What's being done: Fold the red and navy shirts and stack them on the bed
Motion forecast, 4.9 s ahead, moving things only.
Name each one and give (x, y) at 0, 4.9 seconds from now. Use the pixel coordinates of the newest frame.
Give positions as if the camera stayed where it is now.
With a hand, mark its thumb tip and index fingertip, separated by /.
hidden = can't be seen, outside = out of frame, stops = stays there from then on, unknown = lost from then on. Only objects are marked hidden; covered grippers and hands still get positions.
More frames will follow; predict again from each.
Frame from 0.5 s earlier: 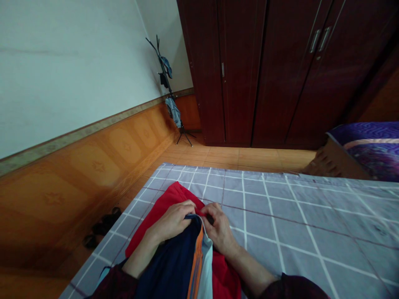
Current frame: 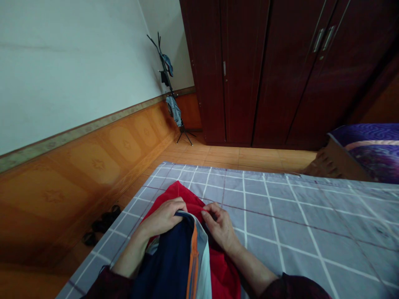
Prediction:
pale grey-blue shirt: (204, 262) (195, 183)

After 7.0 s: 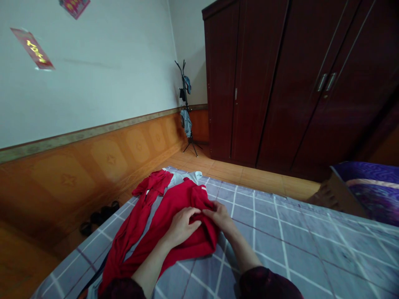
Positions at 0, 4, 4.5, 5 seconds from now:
red T-shirt with printed graphic: (181, 214) hidden (232, 276) (230, 284)

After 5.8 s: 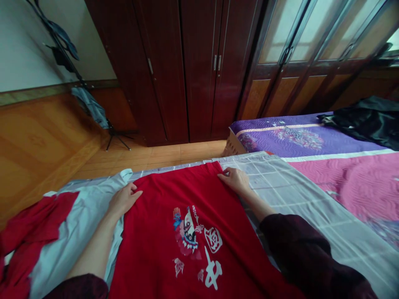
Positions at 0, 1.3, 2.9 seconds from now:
red T-shirt with printed graphic: (187, 241) (190, 229) (192, 229)
left hand: (140, 190)/(135, 191) (138, 183)/(135, 179) (144, 186)/(146, 174)
right hand: (219, 175)/(223, 175) (224, 169)/(219, 162) (216, 178)/(218, 163)

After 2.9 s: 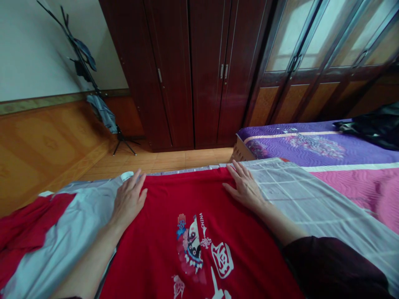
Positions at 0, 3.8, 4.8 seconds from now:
red T-shirt with printed graphic: (196, 245) outside (182, 259)

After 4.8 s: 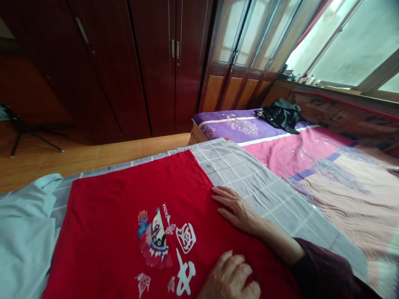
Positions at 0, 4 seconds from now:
red T-shirt with printed graphic: (147, 241) (154, 253)
left hand: (252, 281)/(251, 284) outside/(253, 291)
right hand: (219, 211)/(209, 199) (273, 249)/(285, 261)

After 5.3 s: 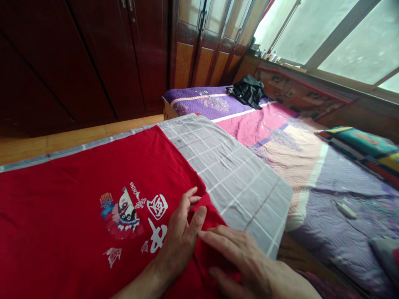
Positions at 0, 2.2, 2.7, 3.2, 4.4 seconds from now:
red T-shirt with printed graphic: (118, 224) (129, 236) (134, 237) (131, 244) (139, 238)
left hand: (201, 204)/(198, 189) (184, 211)/(190, 185) (182, 231)/(188, 196) (186, 241)/(196, 219) unknown
right hand: (218, 266)/(197, 241) (230, 274)/(210, 261) unknown

